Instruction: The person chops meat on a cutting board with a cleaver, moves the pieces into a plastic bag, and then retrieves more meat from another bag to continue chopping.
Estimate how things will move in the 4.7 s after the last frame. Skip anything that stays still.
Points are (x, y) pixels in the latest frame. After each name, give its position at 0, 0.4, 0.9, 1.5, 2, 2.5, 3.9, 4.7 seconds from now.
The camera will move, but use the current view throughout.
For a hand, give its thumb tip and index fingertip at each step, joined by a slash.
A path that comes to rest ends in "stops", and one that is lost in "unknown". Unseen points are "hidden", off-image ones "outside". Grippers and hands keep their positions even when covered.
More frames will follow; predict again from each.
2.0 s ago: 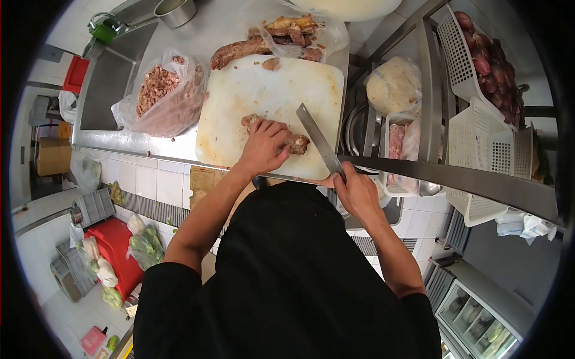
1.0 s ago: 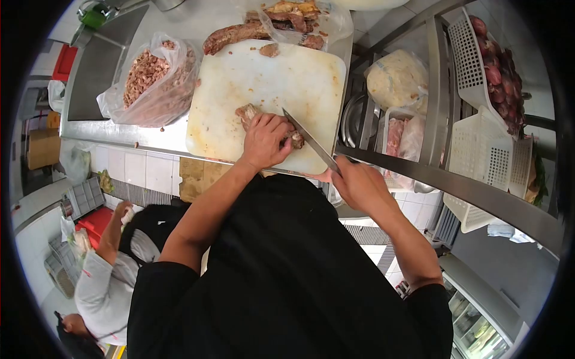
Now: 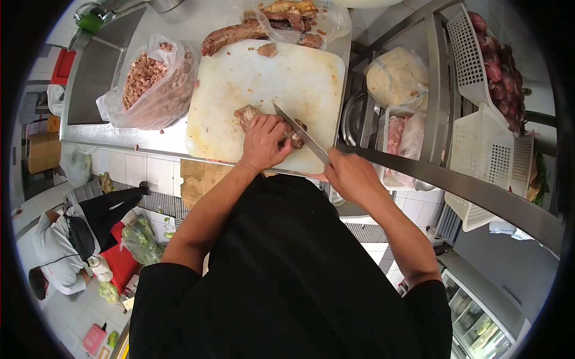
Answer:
steel cleaver: (303, 135) (284, 115) (295, 128) (280, 116) (287, 122) (276, 114) (288, 128) (278, 120)
left hand: (288, 137)/(286, 126) (289, 138)/(287, 127) (288, 136)/(285, 127) (281, 136)/(277, 124) (282, 136)/(278, 124) (283, 137)/(279, 124) (282, 136)/(276, 124) (272, 139)/(264, 114)
right hand: (329, 163)/(335, 161) (309, 145)/(315, 143) (323, 159)/(326, 154) (307, 147)/(311, 144) (314, 152)/(320, 150) (303, 141)/(309, 140) (311, 161)/(316, 158) (299, 149)/(305, 146)

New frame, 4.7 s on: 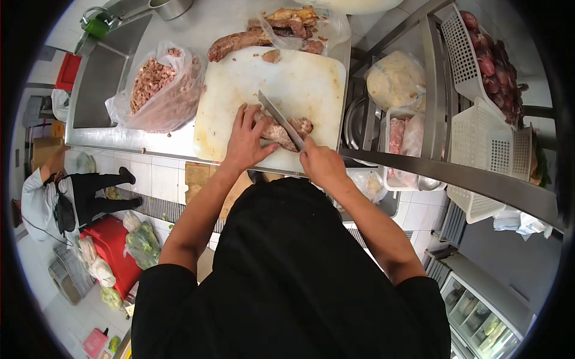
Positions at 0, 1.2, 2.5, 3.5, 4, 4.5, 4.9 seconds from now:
steel cleaver: (283, 122) (294, 128) (294, 131) (291, 129) (275, 92) (298, 136) (294, 133)
left hand: (278, 141)/(269, 117) (287, 138)/(282, 122) (284, 135)/(280, 121) (281, 135)/(277, 121) (278, 136)/(275, 120) (275, 131)/(272, 115) (274, 130)/(271, 116)
right hand: (304, 150)/(310, 147) (316, 157)/(322, 156) (319, 156)/(323, 154) (312, 156)/(316, 155) (298, 126)/(305, 124) (320, 161)/(327, 159) (312, 158)/(318, 155)

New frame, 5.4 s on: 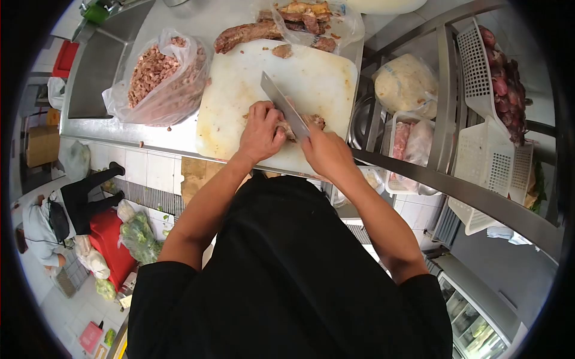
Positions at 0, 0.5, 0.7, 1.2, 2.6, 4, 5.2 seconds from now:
steel cleaver: (286, 108) (297, 131) (282, 111) (272, 91) (270, 99) (291, 132) (284, 124)
left hand: (281, 129)/(279, 114) (279, 128)/(277, 115) (279, 126)/(278, 112) (283, 132)/(281, 119) (275, 130)/(276, 117) (271, 128)/(271, 116) (269, 129)/(270, 118)
right hand: (307, 135)/(313, 132) (316, 160)/(320, 160) (303, 142)/(306, 141) (289, 121)/(295, 115) (290, 132)/(298, 127) (310, 161)/(318, 157) (307, 156)/(310, 151)

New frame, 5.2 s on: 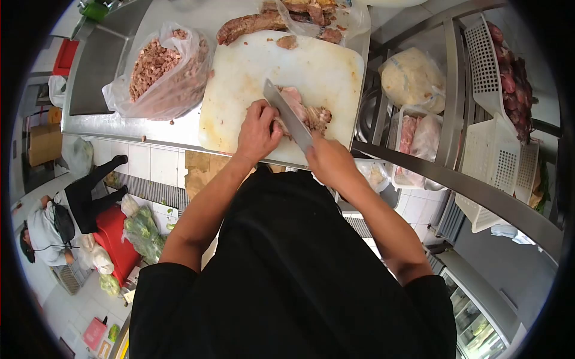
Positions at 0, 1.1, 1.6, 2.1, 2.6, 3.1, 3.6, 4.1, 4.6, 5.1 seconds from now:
steel cleaver: (289, 117) (280, 110) (268, 93) (278, 108) (261, 90) (288, 125) (278, 116) (256, 86) (287, 125) (285, 124)
chunk of cooked meat: (292, 118) (292, 115) (293, 110) (294, 113) (295, 109) (297, 115) (293, 113) (291, 103) (294, 113) (294, 112)
right hand: (313, 149)/(316, 144) (304, 139)/(306, 133) (288, 123)/(293, 119) (301, 137)/(303, 133) (279, 119)/(286, 119) (312, 155)/(315, 150) (298, 143)/(304, 137) (277, 113)/(283, 110) (311, 154)/(314, 139) (310, 155)/(311, 143)

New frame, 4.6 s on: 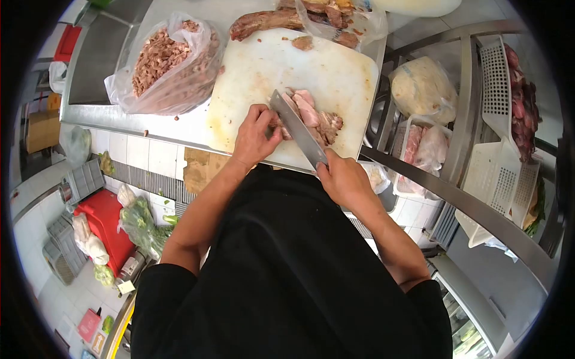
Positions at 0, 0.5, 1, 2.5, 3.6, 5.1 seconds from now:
steel cleaver: (299, 131) (297, 130) (284, 118) (283, 117) (283, 120) (357, 154)
left hand: (277, 127)/(275, 116) (276, 125)/(276, 117) (277, 124)/(276, 115) (277, 128)/(272, 114) (273, 125)/(269, 113) (305, 104)/(309, 97)
right hand: (323, 163)/(326, 147) (321, 163)/(323, 150) (310, 150)/(311, 142) (304, 148)/(310, 142) (308, 150)/(312, 150) (362, 188)/(363, 188)

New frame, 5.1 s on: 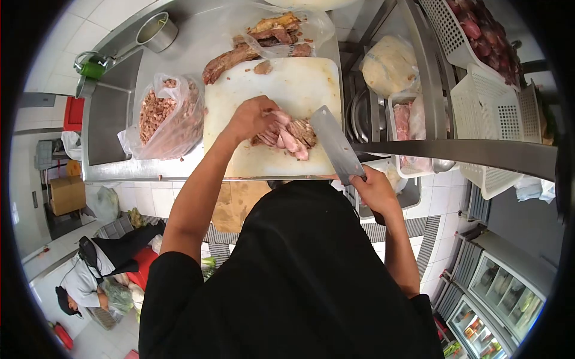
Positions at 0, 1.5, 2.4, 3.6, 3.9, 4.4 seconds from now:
steel cleaver: (337, 146) (296, 156) (315, 162) (330, 150) (337, 145) (340, 143)
left hand: (274, 117)/(278, 110) (272, 120)/(277, 117) (270, 113)/(281, 101) (278, 120)/(283, 117) (282, 123)/(285, 111) (300, 148)/(281, 116)
right hand: (351, 176)/(355, 177) (326, 186)/(323, 170) (341, 193)/(337, 175) (350, 182)/(349, 172) (355, 179)/(354, 167) (355, 175)/(354, 163)

